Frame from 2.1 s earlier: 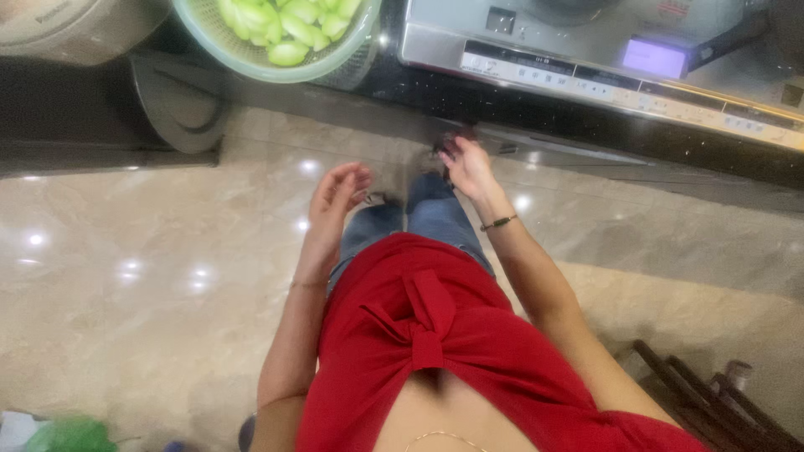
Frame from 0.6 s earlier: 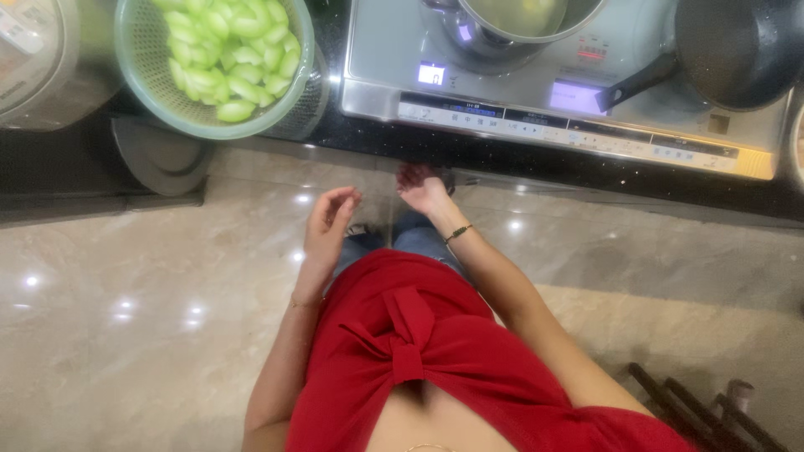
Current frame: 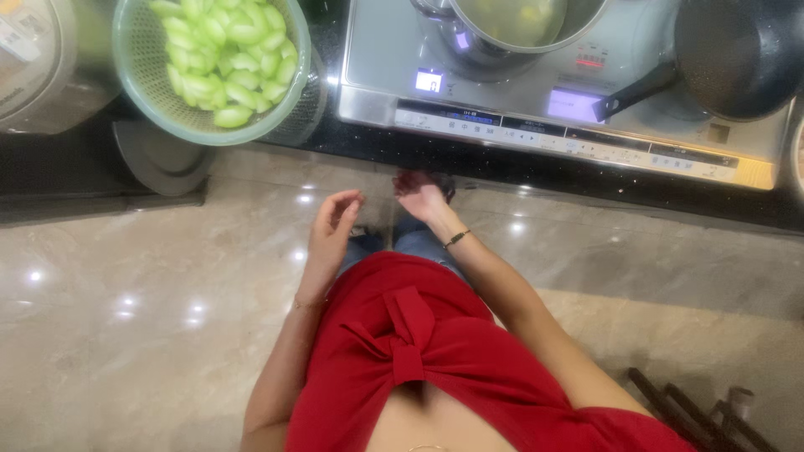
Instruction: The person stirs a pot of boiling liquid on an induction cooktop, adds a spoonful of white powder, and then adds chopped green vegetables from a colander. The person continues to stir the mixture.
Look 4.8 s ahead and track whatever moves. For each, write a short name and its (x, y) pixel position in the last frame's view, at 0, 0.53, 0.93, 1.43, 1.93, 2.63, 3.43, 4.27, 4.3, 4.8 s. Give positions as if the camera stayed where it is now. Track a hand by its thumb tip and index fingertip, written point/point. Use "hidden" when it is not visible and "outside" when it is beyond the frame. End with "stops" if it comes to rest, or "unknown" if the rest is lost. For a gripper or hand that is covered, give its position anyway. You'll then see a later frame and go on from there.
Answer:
left hand: (355, 207)/(359, 194) (355, 205)/(359, 193) (364, 205)/(370, 193) (383, 202)/(387, 190) (415, 214)/(415, 211) (449, 287)/(451, 277) (632, 307)/(630, 299) (727, 327)/(721, 314) (723, 326)/(715, 313) (647, 307)/(642, 294)
right hand: (413, 170)/(405, 172) (411, 171)/(404, 172) (398, 169)/(397, 174) (392, 177)/(389, 183) (446, 202)/(437, 207) (475, 275)/(470, 269) (563, 322)/(556, 312) outside outside outside

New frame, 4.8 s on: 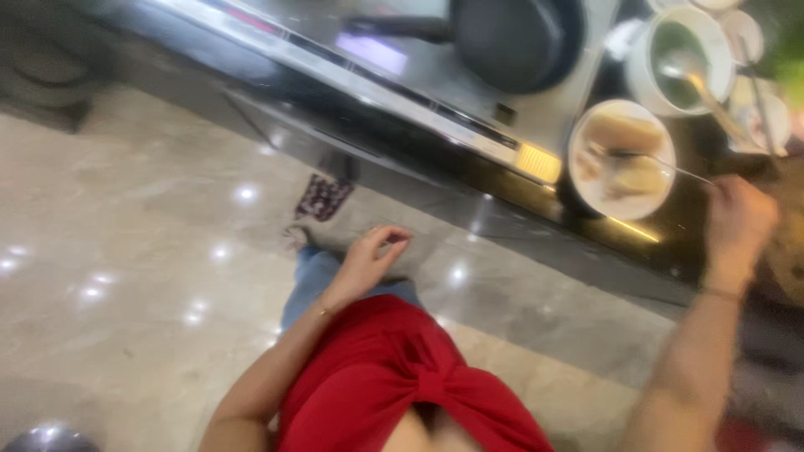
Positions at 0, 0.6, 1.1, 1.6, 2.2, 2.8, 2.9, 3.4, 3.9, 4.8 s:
long metal spoon: (661, 164) (510, 71) outside outside outside outside outside outside outside outside
left hand: (404, 243)/(408, 233) (257, 178)/(266, 171) (221, 101)/(230, 99) (208, 26)/(217, 25) outside outside outside outside outside (212, 1)/outside
right hand: (710, 195)/(716, 195) (602, 115)/(589, 111) outside outside outside outside outside outside outside outside

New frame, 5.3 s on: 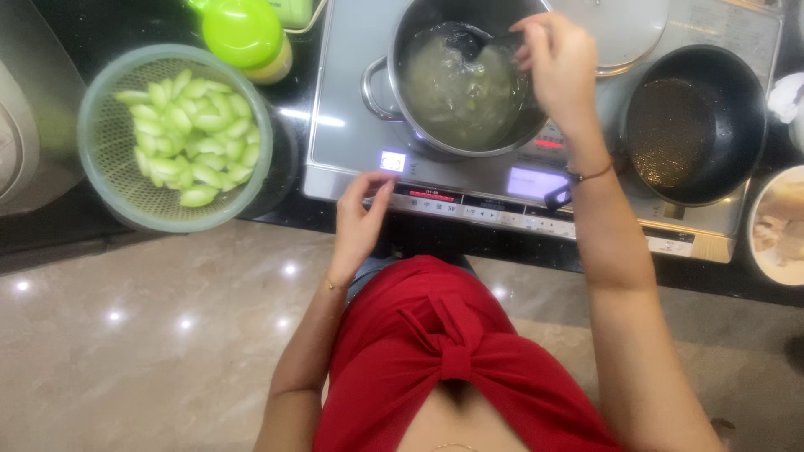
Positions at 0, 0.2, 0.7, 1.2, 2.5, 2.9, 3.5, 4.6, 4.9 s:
long metal spoon: (494, 40) (462, 83) (495, 44) (521, 46) (562, 98) (557, 126) (575, 153) hidden hidden
left hand: (388, 184)/(392, 173) (387, 185)/(389, 173) (385, 185)/(388, 173) (387, 185)/(391, 175) (392, 185)/(395, 174) (394, 184)/(398, 174) (395, 184)/(397, 173) (411, 184)/(413, 176) (411, 184)/(416, 174)
right hand: (531, 24)/(517, 28) (504, 56)/(493, 62) (541, 20)/(525, 27) (558, 13)/(545, 23) (630, 80)/(603, 90) (640, 97)/(614, 123) (693, 139)/(661, 162) outside outside

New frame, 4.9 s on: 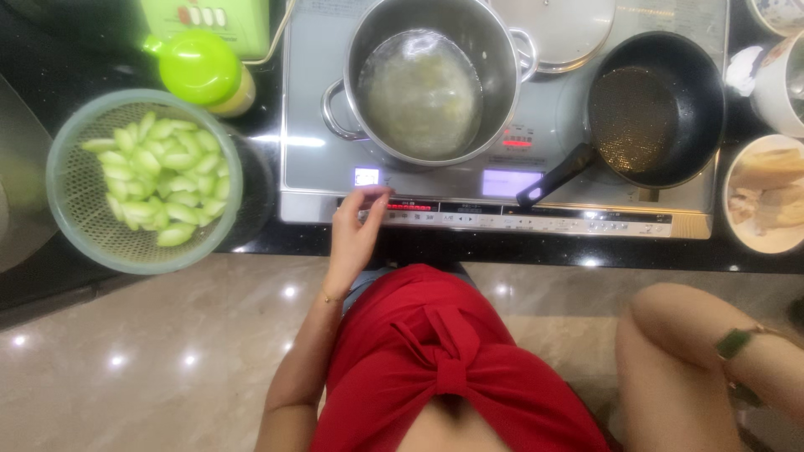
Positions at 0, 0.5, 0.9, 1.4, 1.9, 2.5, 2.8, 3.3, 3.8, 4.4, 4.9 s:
long metal spoon: hidden (533, 84) (481, 94) (786, 189) (751, 222) (750, 239) stops
seasoning jar with green flip lid: (209, 74) (209, 74) (209, 74) (209, 74) (209, 74) (209, 74) (209, 74) (207, 61) (230, 69) (314, 213) (265, 242)
left hand: (383, 198)/(387, 188) (380, 200)/(383, 190) (381, 201)/(386, 194) (395, 196)/(402, 200) (408, 192)/(412, 188) (275, 138)/(220, 127) (267, 85)/(184, 108) (236, 51)/(173, 78) (251, 67)/(196, 68) (360, 227)/(300, 188) (343, 249)/(270, 203)
right hand: outside/(774, 185) (605, 78)/(583, 73) (497, 123)/(491, 109) (778, 242)/(775, 220) (745, 272)/(740, 259) (754, 295)/(765, 313) (754, 274)/(790, 287) (708, 240)/(743, 238) (633, 216)/(637, 202) (354, 264)/(344, 234) (309, 183)/(312, 154)

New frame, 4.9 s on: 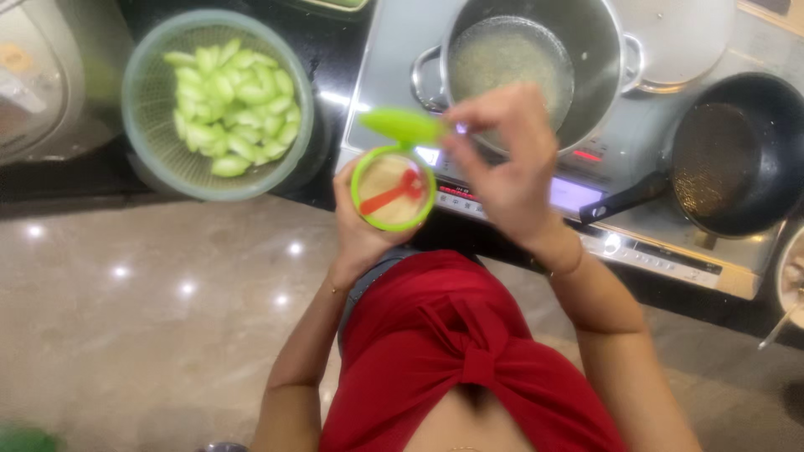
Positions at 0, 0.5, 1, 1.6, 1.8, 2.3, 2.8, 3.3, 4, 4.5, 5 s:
seasoning jar with green flip lid: (393, 190) (378, 189) (380, 189) (368, 179) (369, 180) (375, 177) (375, 174) (376, 161) (387, 91) (398, 49) (406, 40)
red plastic measuring spoon: (393, 195) (393, 195) (373, 208) (418, 175) (423, 177) (417, 161) (405, 166) (423, 151) (529, 155) (568, 164) (588, 149)
left hand: (421, 220)/(363, 157) (418, 216)/(355, 153) (419, 220)/(354, 156) (411, 200)/(341, 144) (412, 200)/(341, 144) (415, 192)/(342, 143) (413, 184)/(341, 141) (417, 180)/(349, 130) (425, 114)/(351, 73) (429, 74)/(365, 32) (425, 78)/(363, 23)
right hand: (439, 143)/(455, 116) (418, 164)/(412, 144) (373, 217)/(369, 200) (417, 192)/(431, 191) (419, 195)/(433, 193) (427, 172)/(443, 179) (434, 164)/(440, 178) (466, 155)/(466, 173) (570, 168)/(561, 179) (610, 184)/(599, 187) (635, 174)/(622, 180)

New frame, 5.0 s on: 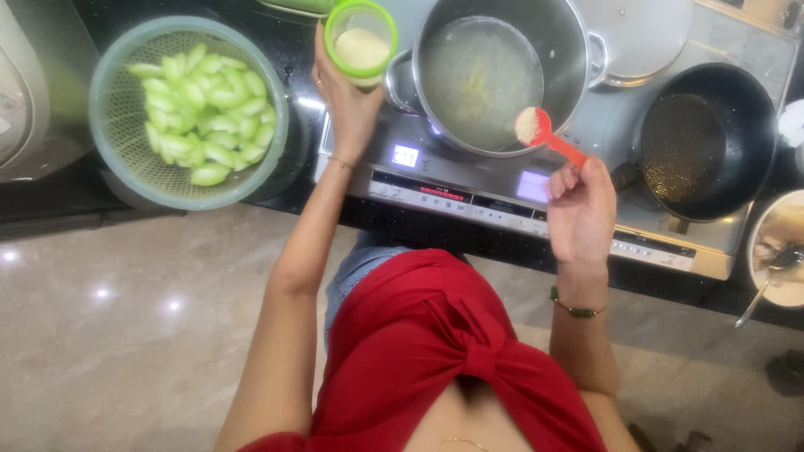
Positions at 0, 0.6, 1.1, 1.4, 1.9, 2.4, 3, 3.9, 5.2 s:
red plastic measuring spoon: (553, 141) (558, 130) (550, 123) (549, 122) (530, 118) (522, 120) (516, 114) (491, 91) (439, 80)
left hand: (388, 79)/(319, 28) (335, 78)/(302, 24) outside (291, 2)/(312, 3) (481, 177)/(491, 171) (513, 181)/(521, 152) (495, 160)/(497, 143) (478, 120)/(484, 136) (411, 103)/(423, 117)
right hand: (594, 164)/(582, 171) (599, 152)/(586, 164) (589, 148)/(579, 156) (589, 147)/(579, 152) (570, 148)/(555, 150) (549, 163)/(533, 155) (520, 164)/(508, 148) (606, 208)/(594, 190) unknown

